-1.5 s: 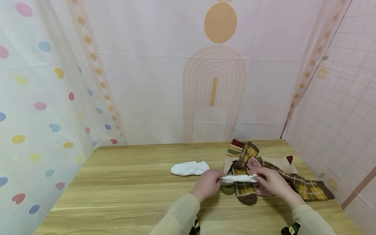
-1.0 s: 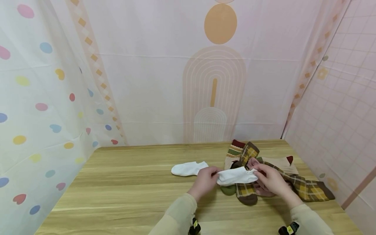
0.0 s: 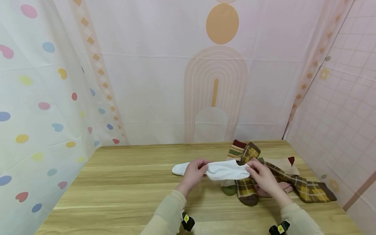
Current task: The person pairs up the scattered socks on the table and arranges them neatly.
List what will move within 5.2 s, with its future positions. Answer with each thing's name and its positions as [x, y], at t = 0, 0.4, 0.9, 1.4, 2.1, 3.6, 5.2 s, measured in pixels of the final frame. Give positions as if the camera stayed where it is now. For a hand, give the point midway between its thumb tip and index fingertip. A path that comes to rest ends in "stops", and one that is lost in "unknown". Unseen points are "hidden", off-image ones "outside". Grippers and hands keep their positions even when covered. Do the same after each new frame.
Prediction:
white ankle sock: [227, 170] [220, 168] [210, 164] [202, 162] [195, 164] [191, 168] [192, 169]
left hand: [201, 164] [194, 161] [185, 158] [177, 155] [170, 158] [167, 163] [168, 165]
right hand: [236, 167] [229, 165] [220, 161] [212, 158] [204, 160] [198, 164] [197, 164]

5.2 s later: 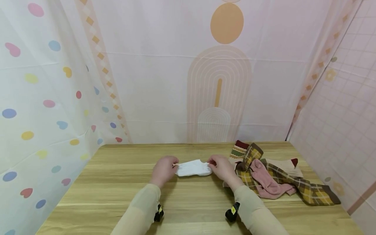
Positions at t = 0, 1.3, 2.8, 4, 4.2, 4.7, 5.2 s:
white ankle sock: [194, 168] [192, 168] [194, 155] stops
left hand: [170, 164] [179, 183] [182, 171] [187, 162] [187, 164] [190, 168] [192, 172]
right hand: [199, 163] [194, 178] [194, 163] [200, 157] [202, 158] [210, 159] [217, 160]

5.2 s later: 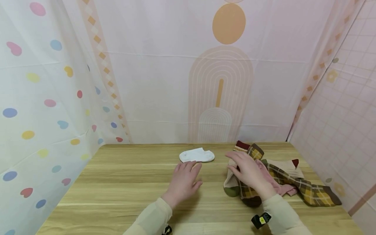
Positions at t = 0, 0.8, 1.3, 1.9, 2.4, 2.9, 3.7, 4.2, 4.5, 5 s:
pink ankle sock: [268, 178] [268, 178] [268, 178] [268, 178] [263, 178] [263, 178] [262, 177] [258, 174] [253, 173] [244, 173]
left hand: [193, 172] [205, 180] [212, 185] [219, 187] [223, 189] [228, 188] [232, 189] [232, 189] [229, 186] [224, 183]
right hand: [218, 160] [238, 159] [245, 161] [249, 164] [250, 166] [251, 166] [252, 166] [249, 161] [244, 160] [235, 160]

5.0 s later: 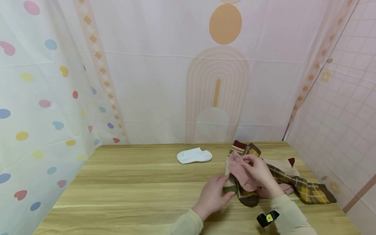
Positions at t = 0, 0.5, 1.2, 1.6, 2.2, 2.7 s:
pink ankle sock: [241, 173] [236, 173] [235, 178] stops
right hand: [232, 160] [228, 160] [228, 164] [228, 159] [223, 155] [220, 154]

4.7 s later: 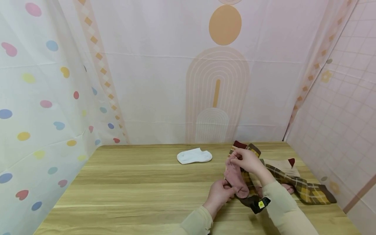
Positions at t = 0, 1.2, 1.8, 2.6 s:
pink ankle sock: [236, 179] [235, 178] [229, 171] [218, 165]
left hand: [227, 188] [223, 186] [209, 173] [196, 163]
right hand: [222, 159] [227, 159] [231, 156] [227, 154]

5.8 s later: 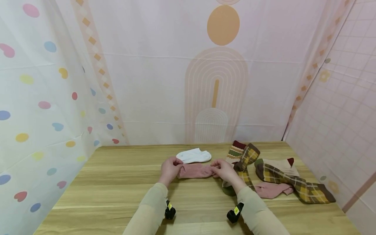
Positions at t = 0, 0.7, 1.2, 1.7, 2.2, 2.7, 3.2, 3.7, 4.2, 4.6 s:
left hand: [174, 164] [171, 164] [173, 163] [176, 165] [180, 169] [184, 173] [189, 176] [195, 180] [201, 182] [205, 184]
right hand: [203, 167] [202, 168] [207, 167] [216, 168] [223, 170] [231, 174] [242, 179] [249, 187] [249, 191] [252, 193]

